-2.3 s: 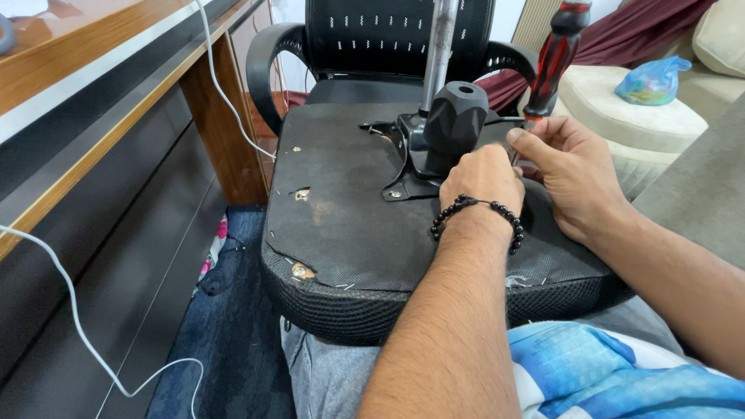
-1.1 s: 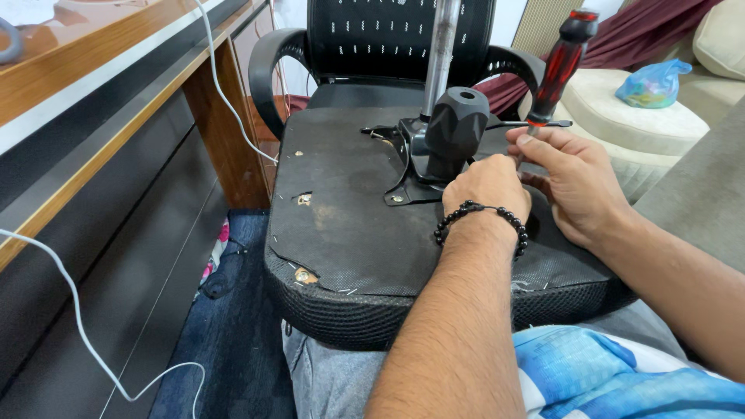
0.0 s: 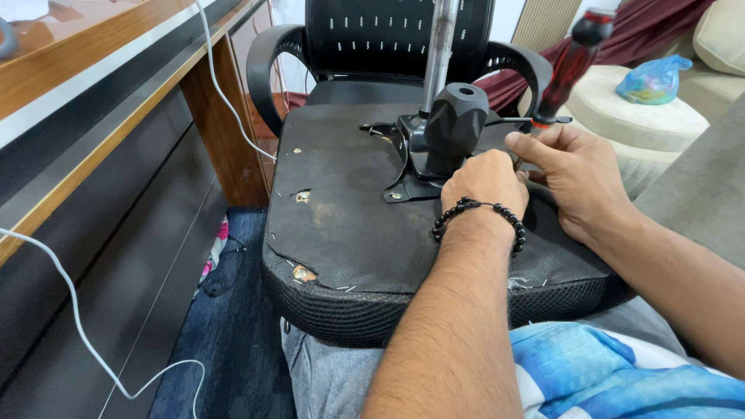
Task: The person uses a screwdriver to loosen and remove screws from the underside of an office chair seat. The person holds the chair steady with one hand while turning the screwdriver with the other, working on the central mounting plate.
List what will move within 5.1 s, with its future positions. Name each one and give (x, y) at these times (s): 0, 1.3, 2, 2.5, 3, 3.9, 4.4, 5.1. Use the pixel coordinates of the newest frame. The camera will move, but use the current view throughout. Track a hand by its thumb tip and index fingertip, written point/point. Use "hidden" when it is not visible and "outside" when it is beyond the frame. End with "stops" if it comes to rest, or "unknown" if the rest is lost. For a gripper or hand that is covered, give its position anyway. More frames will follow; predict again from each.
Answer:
red and black screwdriver: (555, 93) (557, 95) (546, 93) (555, 95) (563, 97) (534, 97) (548, 94) (545, 93)
right hand: (514, 138)/(529, 147) (515, 140)/(537, 143) (517, 138)/(524, 144) (528, 141)/(516, 138) (516, 138)/(537, 140) (513, 146)/(521, 148) (519, 137)/(514, 145) (523, 136)/(527, 136)

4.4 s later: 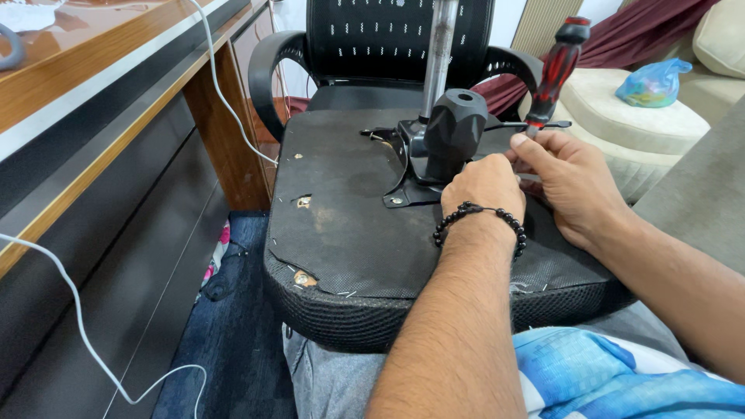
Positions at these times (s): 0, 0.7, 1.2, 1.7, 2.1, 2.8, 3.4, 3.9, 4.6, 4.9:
red and black screwdriver: (546, 99) (543, 98) (531, 97) (541, 97) (549, 96) (539, 94) (547, 97) (554, 95) (565, 99) (568, 95)
right hand: (518, 141)/(513, 150) (522, 141)/(525, 140) (515, 145)/(510, 149) (518, 145)/(521, 146) (517, 141)/(515, 150) (522, 141)/(513, 143) (536, 138)/(521, 145) (524, 143)/(531, 137) (529, 138)/(541, 139) (535, 135)/(524, 144)

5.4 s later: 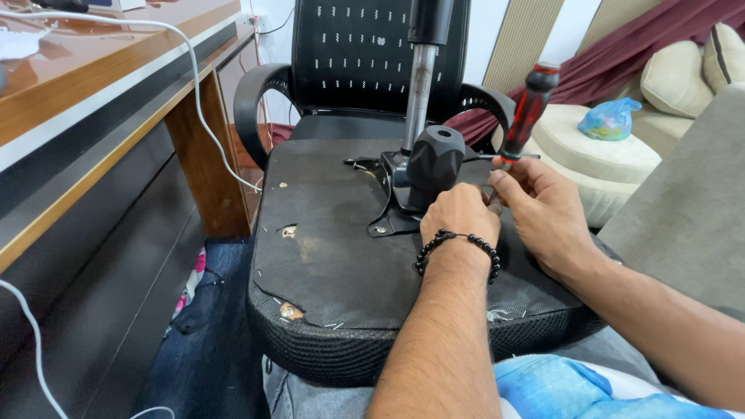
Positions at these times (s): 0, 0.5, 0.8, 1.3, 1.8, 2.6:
red and black screwdriver: (516, 137) (549, 147) (535, 137) (542, 138) (533, 139) (531, 136)
right hand: (495, 178)/(492, 172) (512, 168)/(525, 167) (509, 168)/(497, 172) (511, 163)/(505, 165) (508, 166)/(510, 166) (507, 162)/(502, 168)

